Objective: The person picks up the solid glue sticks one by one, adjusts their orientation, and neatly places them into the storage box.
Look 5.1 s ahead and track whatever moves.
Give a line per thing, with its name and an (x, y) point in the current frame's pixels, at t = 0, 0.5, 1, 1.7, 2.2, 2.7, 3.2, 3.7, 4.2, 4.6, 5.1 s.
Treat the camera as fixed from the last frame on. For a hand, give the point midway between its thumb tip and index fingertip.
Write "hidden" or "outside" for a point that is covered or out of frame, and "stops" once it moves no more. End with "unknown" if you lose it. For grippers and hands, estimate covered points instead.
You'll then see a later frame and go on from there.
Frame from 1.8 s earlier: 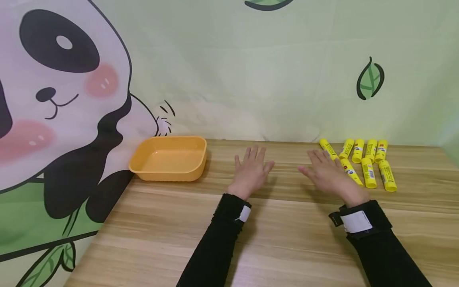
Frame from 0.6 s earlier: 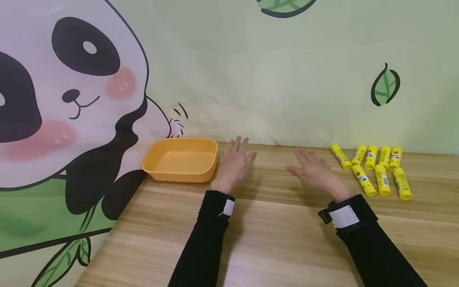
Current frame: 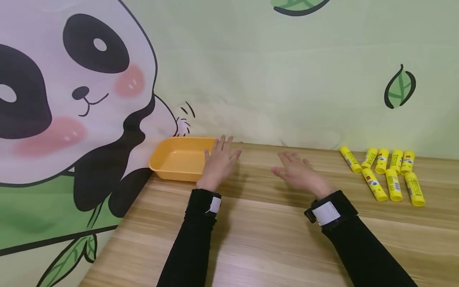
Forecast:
orange plastic storage box: (184, 159) (184, 159) (184, 159) (191, 160) (204, 161) (212, 161) (217, 161) (251, 162) (280, 166) (292, 170) (307, 177)
left hand: (233, 143) (198, 140) (173, 146) (162, 147) (173, 148) (182, 149) (186, 149) (215, 149) (237, 151) (247, 155) (258, 160)
right hand: (269, 158) (250, 156) (234, 152) (224, 151) (234, 150) (244, 152) (249, 152) (283, 153) (313, 156) (326, 158) (340, 164)

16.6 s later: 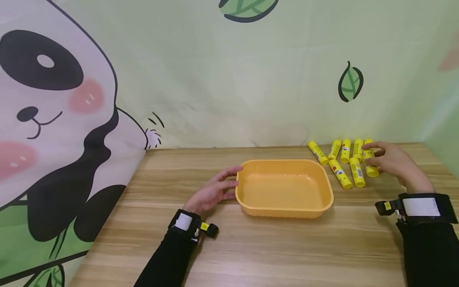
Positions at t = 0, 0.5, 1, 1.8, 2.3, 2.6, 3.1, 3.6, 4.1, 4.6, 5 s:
yellow glue stick: (370, 163) (364, 158) (359, 156) (352, 154) (348, 153) (343, 153) (339, 153) (336, 154) (330, 158) (322, 164) (319, 165)
right hand: (352, 154) (345, 147) (340, 145) (334, 143) (329, 143) (326, 143) (322, 145) (320, 146) (313, 151) (305, 155) (302, 157)

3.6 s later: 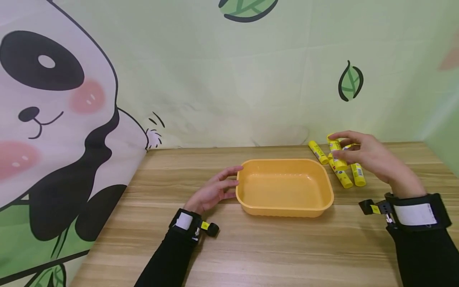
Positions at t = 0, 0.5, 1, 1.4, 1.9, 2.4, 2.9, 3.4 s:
yellow glue stick: (336, 153) (330, 157) (322, 164) (320, 165) (316, 171) (316, 176) (312, 179) (313, 184)
right hand: (320, 146) (313, 150) (305, 154) (302, 157) (299, 164) (297, 169) (293, 173) (292, 175)

